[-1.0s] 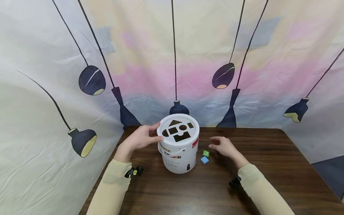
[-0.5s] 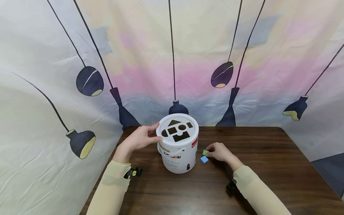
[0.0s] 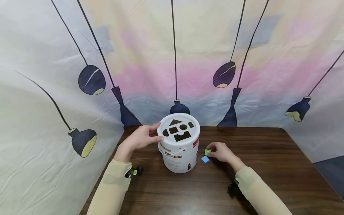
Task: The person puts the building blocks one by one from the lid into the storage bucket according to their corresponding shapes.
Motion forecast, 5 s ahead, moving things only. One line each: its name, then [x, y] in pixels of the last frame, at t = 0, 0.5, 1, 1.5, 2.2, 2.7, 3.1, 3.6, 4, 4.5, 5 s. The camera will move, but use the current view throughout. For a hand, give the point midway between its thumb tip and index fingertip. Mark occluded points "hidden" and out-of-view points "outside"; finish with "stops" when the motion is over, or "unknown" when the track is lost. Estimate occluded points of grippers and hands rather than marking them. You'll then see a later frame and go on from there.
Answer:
green square block: [207, 152] [210, 150] [212, 135] [211, 122] [195, 120] [193, 122] [192, 122] [192, 121] [191, 123] hidden hidden
right hand: [204, 153] [206, 150] [207, 136] [206, 123] [190, 121] [186, 123] [185, 123] [185, 122] [185, 121] [185, 121] [200, 136]

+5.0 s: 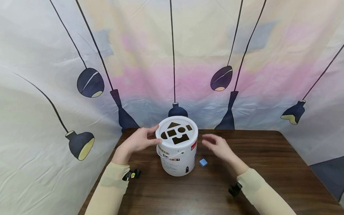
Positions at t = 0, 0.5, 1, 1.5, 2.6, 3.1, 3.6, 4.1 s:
blue square block: [203, 162] [203, 162] [204, 164] [206, 161] [199, 123] [193, 123] [191, 123] [190, 125]
right hand: [198, 139] [198, 164] [200, 166] [200, 162] [195, 123] [188, 122] [185, 123] [184, 125]

